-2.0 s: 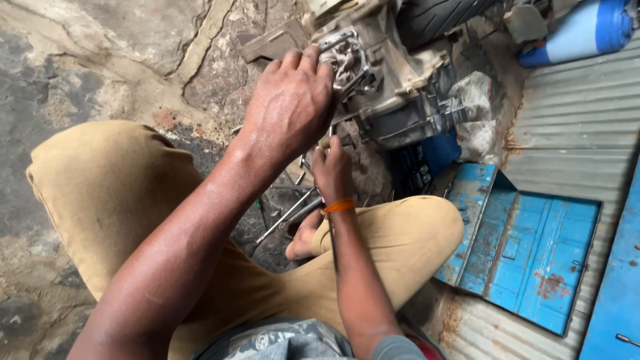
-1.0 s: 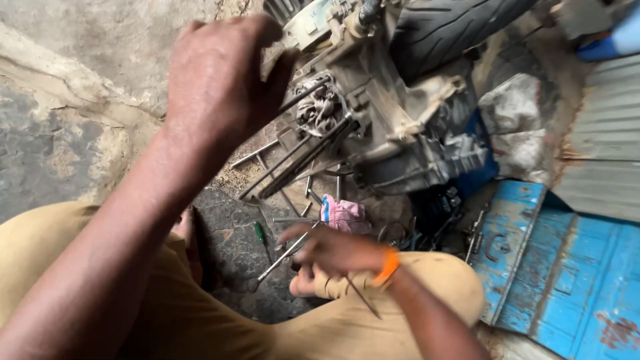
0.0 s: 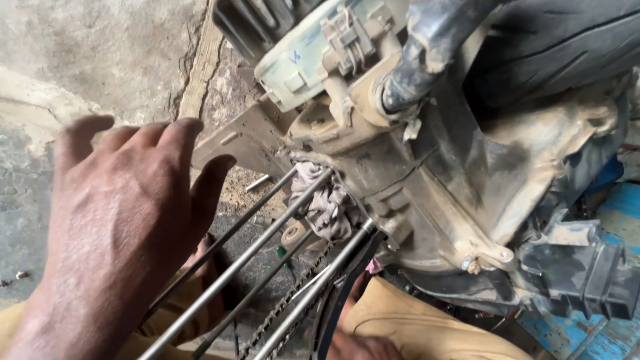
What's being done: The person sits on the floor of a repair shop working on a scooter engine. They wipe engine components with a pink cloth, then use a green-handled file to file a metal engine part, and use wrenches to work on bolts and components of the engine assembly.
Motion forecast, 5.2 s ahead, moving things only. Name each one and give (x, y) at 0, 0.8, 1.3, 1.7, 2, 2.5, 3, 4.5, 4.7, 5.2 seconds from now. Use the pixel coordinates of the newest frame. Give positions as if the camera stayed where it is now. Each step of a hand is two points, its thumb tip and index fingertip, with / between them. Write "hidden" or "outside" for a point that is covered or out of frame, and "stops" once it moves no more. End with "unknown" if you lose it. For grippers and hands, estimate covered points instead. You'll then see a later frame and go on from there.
green hacksaw blade file: hidden (384, 357) outside outside outside (350, 338) (357, 317) outside outside outside
long grey-white rag: (325, 203) (325, 203) (325, 203) (295, 199) (284, 212) (264, 240) (229, 265) (77, 353) outside outside
left hand: (219, 170)/(183, 132) (218, 172)/(228, 165) (256, 174)/(265, 176) (262, 169)/(271, 167) (261, 182)/(274, 165) (264, 180)/(268, 183) (266, 196)/(271, 199) (275, 255)/(279, 263) (279, 252)/(280, 261) (188, 215)/(205, 236)
right hand: (329, 335)/(326, 313) (347, 311)/(349, 302) (339, 313)/(334, 308) (339, 305)/(347, 284) (329, 304)/(336, 285) (322, 286)/(328, 269) (326, 275)/(332, 261) (297, 286)/(298, 281) (283, 282)/(280, 275) (246, 333)/(250, 326)

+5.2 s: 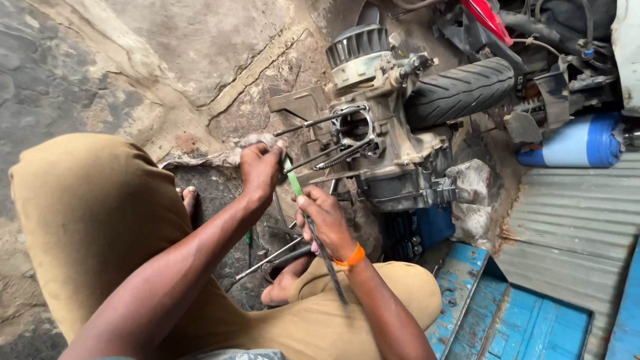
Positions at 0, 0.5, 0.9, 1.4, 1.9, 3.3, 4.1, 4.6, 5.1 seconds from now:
green hacksaw blade file: (313, 230) (325, 230) (313, 216) (342, 211) hidden (264, 209) stops
long grey-white rag: (235, 154) (245, 139) (244, 147) (231, 92) (203, 130) stops
black finned engine cooling fan: (357, 46) (357, 46) (357, 46) (357, 46) (357, 46) (363, 61) stops
left hand: (274, 140)/(280, 154) (305, 174)/(308, 183) (292, 154)/(299, 160) (300, 138)/(284, 146) (277, 150)/(273, 121) (355, 55)/(349, 52) (363, 52)/(356, 52) (367, 39)/(356, 44) (371, 53)/(357, 52)
right hand: (299, 202)/(295, 206) (319, 201)/(311, 203) (304, 201)/(296, 204) (331, 212)/(334, 218) (302, 205)/(304, 198) (343, 150)/(340, 167) (340, 153)/(335, 162) (333, 161)/(332, 165) (330, 154)/(327, 160)

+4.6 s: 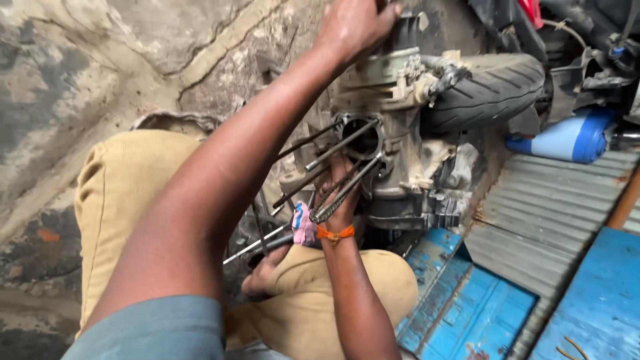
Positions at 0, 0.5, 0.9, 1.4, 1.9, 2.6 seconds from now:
left hand: (397, 5)/(381, 6) (398, 25)/(380, 19) (399, 25)/(378, 16) (390, 23)/(372, 16) (393, 26)/(368, 22) (397, 36)/(372, 10)
right hand: (336, 154)/(334, 158) (335, 148)/(330, 153) (338, 156)/(330, 155) (324, 155)/(321, 152) (303, 192)/(320, 173) (224, 179)/(228, 165)

